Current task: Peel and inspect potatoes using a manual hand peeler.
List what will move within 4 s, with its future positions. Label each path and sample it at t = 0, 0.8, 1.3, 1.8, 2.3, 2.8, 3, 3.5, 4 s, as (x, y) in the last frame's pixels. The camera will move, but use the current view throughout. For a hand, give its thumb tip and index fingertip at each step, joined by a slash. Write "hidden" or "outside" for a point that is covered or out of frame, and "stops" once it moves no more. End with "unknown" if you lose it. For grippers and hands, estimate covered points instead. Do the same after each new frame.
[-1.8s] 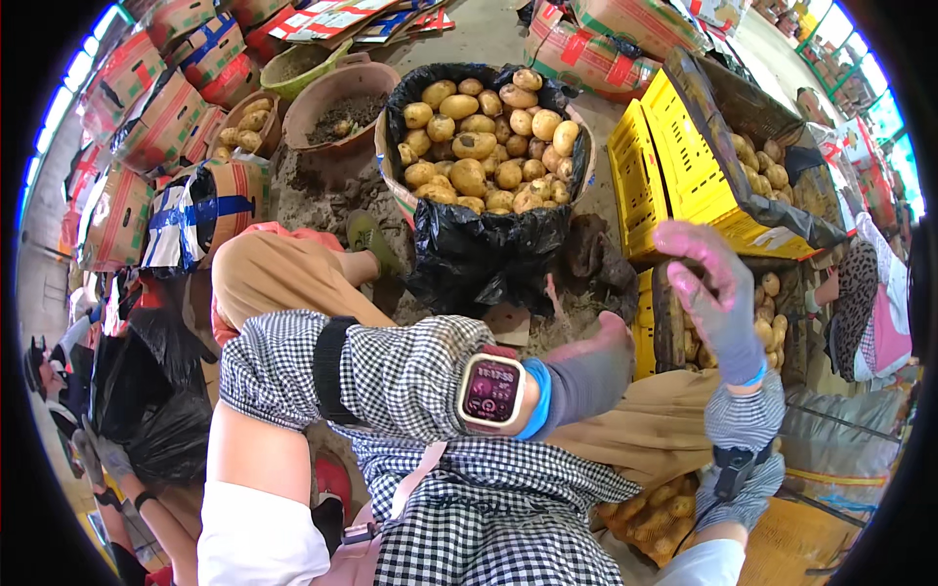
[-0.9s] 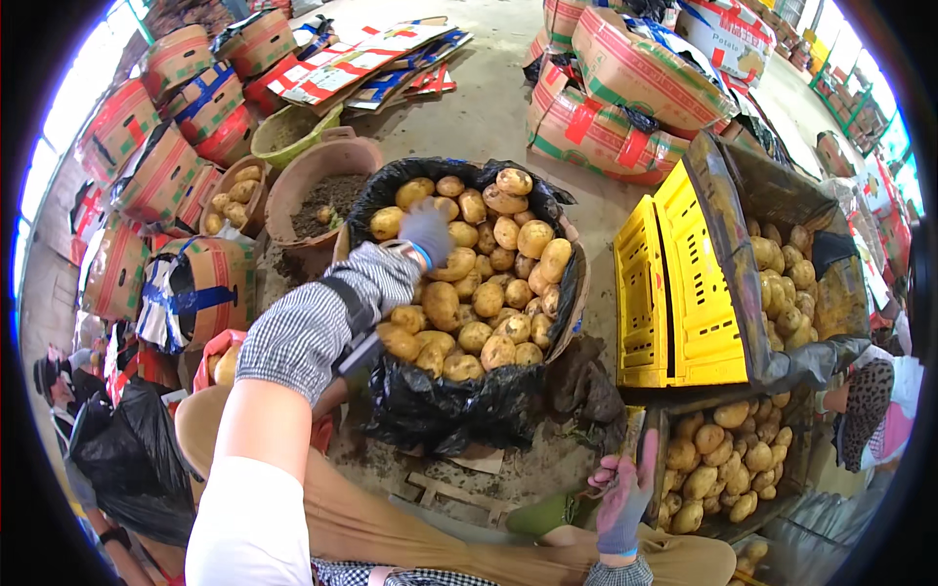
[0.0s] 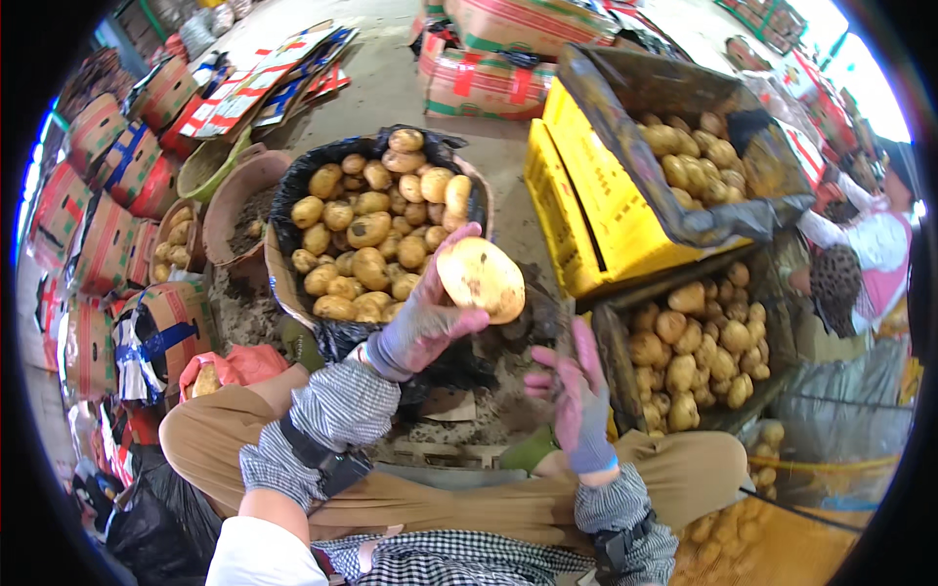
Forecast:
flat metal peeler blade: (569, 337) (506, 356) (589, 313) (517, 325) (588, 344) (640, 358) (638, 357) (599, 318) (502, 340)
large pale yellow potato: (481, 280) (507, 393) (495, 381) (517, 384) (720, 356) hidden hidden hidden hidden
long mud-spotted potato: (369, 229) (369, 229) (369, 229) (369, 229) (369, 229) (389, 238) (400, 243) (432, 259) (481, 346)
left hand: (485, 320)/(476, 232) (514, 403)/(492, 319) (469, 356)/(486, 325) (466, 346)/(502, 359) (500, 362)/(512, 349) (380, 240)/(367, 220) (384, 241)/(370, 216) (397, 248)/(441, 240) (457, 328)/(483, 324)
right hand: (567, 361)/(573, 324) (544, 384)/(539, 339) (572, 354)/(569, 320) (516, 378)/(511, 350) (731, 354)/(704, 332) (672, 336)/(655, 320) (665, 336)/(650, 323) (596, 349)/(595, 325) (520, 370)/(512, 337)

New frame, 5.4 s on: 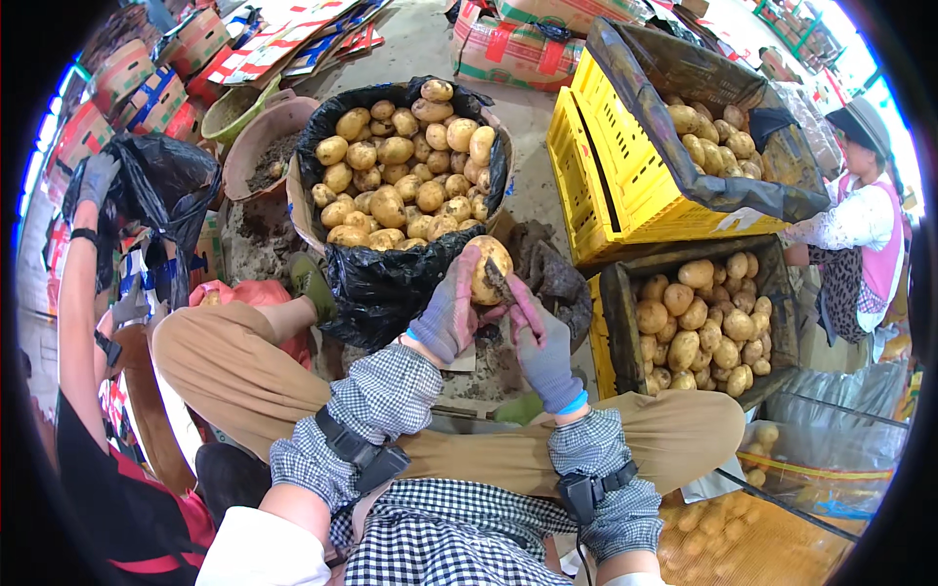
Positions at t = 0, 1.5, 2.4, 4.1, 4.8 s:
flat metal peeler blade: (497, 278) (602, 252) (582, 252) (552, 272) (573, 269)
long mud-spotted potato: (487, 270) (565, 279) (552, 287) (532, 244) (504, 248)
left hand: (470, 248)/(492, 252) (477, 321)/(471, 269) (520, 309)/(526, 253) (503, 226)/(523, 220) (470, 261)/(484, 203)
right hand: (517, 320)/(511, 282) (590, 292)/(575, 264) (553, 305)/(559, 274) (558, 312)/(565, 273) (577, 312)/(589, 273)

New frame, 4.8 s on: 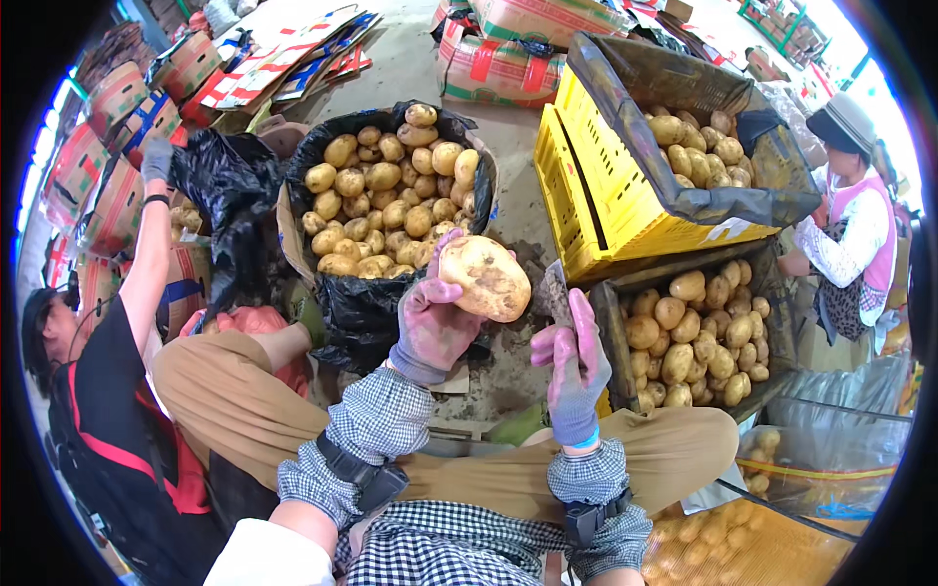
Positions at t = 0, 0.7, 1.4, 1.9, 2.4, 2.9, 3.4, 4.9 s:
flat metal peeler blade: (555, 293) (560, 277) hidden hidden (650, 319) (610, 248) hidden (622, 272)
long mud-spotted potato: (484, 277) (493, 291) (897, 411) hidden hidden hidden hidden hidden
smooth yellow potato: (383, 176) (383, 176) (383, 176) (383, 176) (411, 183) (457, 196) (864, 362) hidden
muddy round potato: hidden hidden hidden hidden hidden (377, 164) hidden (416, 176)
left hand: (451, 291)/(466, 231) (491, 322)/(479, 245) (481, 276)/(486, 243) (497, 277)/(496, 239) (391, 195)/(383, 173) (467, 221)/(472, 200) (551, 242)/(537, 264) (437, 213)/(440, 181)
right hand: (561, 336)/(571, 296) (561, 311)/(550, 282) unknown

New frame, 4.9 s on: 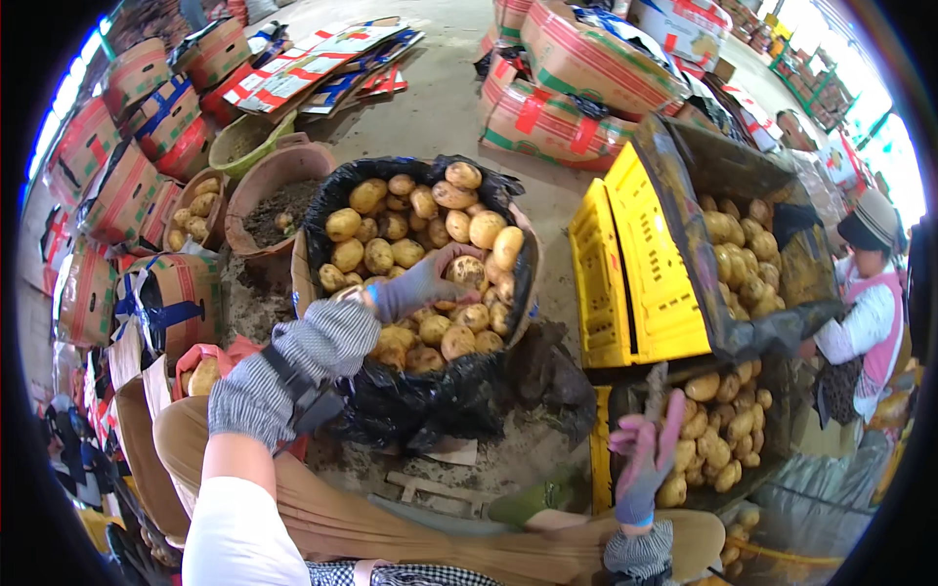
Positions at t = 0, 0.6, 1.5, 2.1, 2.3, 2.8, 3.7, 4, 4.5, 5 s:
flat metal peeler blade: (655, 393) (581, 416) (555, 411) (517, 433) (546, 415) (555, 412) (509, 431) (519, 423) (591, 400) (657, 443)
muddy round potato: (466, 274) (577, 475) (547, 476) (534, 460) (538, 463) (541, 471) (526, 466) (521, 468) (527, 461) (714, 433)
left hand: (475, 301)/(479, 259) (565, 460)/(564, 398) (501, 406)/(543, 414) (495, 392)/(529, 405) (501, 392)/(536, 408) (486, 388)/(546, 411) (498, 401)/(530, 415) (495, 403)/(523, 419) (496, 404)/(529, 397) (541, 436)/(543, 386)
right hand: (652, 426)/(668, 395) (590, 459)/(589, 420) (572, 444)/(566, 409) (545, 460)/(534, 426) (563, 449)/(558, 414) (569, 448)/(568, 411) (535, 457)/(525, 432) (542, 449)/(537, 419) (577, 438)/(573, 407) (732, 439)/(706, 407)

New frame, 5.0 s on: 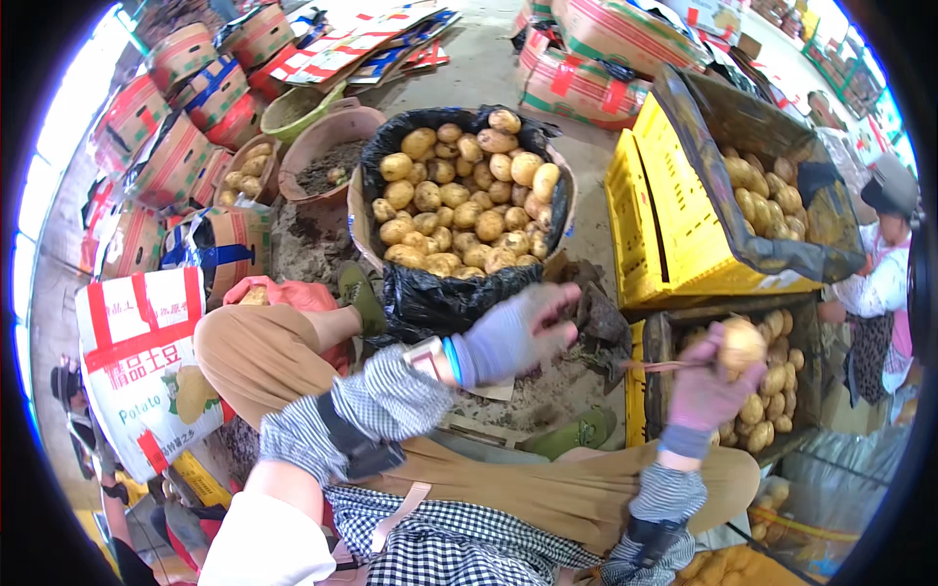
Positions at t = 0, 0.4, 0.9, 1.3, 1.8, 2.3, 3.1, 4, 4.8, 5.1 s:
flat metal peeler blade: (686, 365) (685, 350) (646, 295) (631, 306) (599, 307) (583, 307) hidden (630, 307) (615, 300) (668, 350)
oval golden potato with dark marks: (406, 256) (408, 260) (529, 246) (582, 312) (577, 318) (568, 314) (597, 335) (591, 337) (576, 352) (595, 348)
left hand: (570, 336)/(572, 290) (409, 276)/(409, 250) (499, 215)/(538, 228) (550, 296)/(576, 281) (545, 296)/(571, 285) (529, 290)/(562, 285) (589, 379)/(585, 300) (570, 369)/(570, 308) (561, 387)/(570, 313) (550, 334)/(553, 296)
right hand: (760, 361)/(732, 328) (728, 336)/(702, 313) (638, 339)/(640, 310) (635, 351)/(646, 311) (599, 350)/(611, 313) (594, 359)/(599, 314) (633, 341)/(605, 311) (601, 356)/(607, 317) (583, 381)/(593, 318) (615, 352)/(602, 333)

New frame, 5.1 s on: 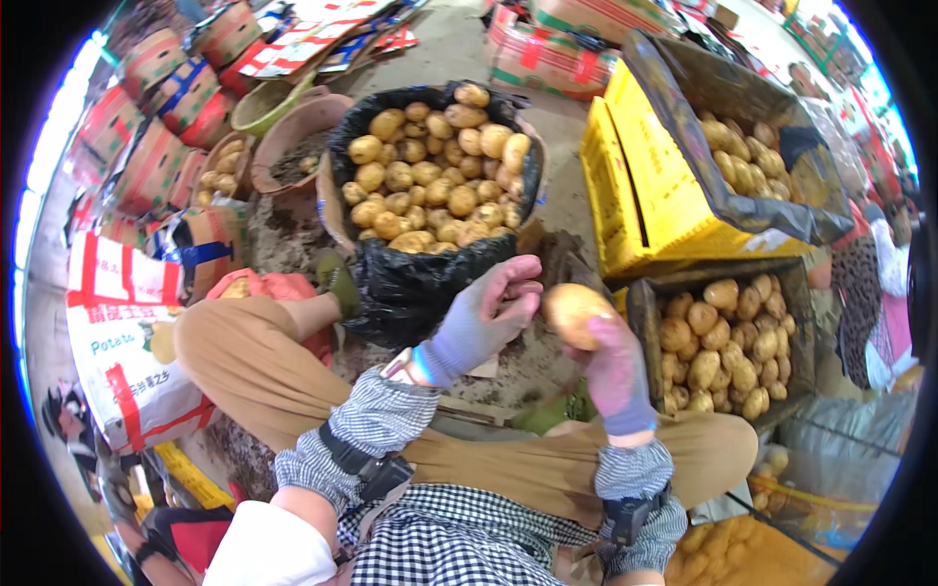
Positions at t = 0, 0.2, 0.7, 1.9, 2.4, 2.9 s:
flat metal peeler blade: (658, 318) (681, 341) (665, 334) hidden hidden (651, 276)
oval golden potato with dark marks: (579, 315) (731, 322) hidden hidden hidden hidden
small yellow potato: (387, 224) (387, 224) hidden (579, 299) (579, 305) (589, 305)
left hand: (532, 304)/(534, 265) (479, 234)/(473, 211) (387, 244)/(406, 226) (564, 341)/(565, 265) (555, 302)/(563, 284) (570, 318)/(570, 281)
right hand: (601, 320)/(587, 302) (740, 337)/(720, 319) (700, 318)/(678, 299) (601, 326)/(592, 286) (594, 326)/(588, 286) (577, 330)/(612, 289)

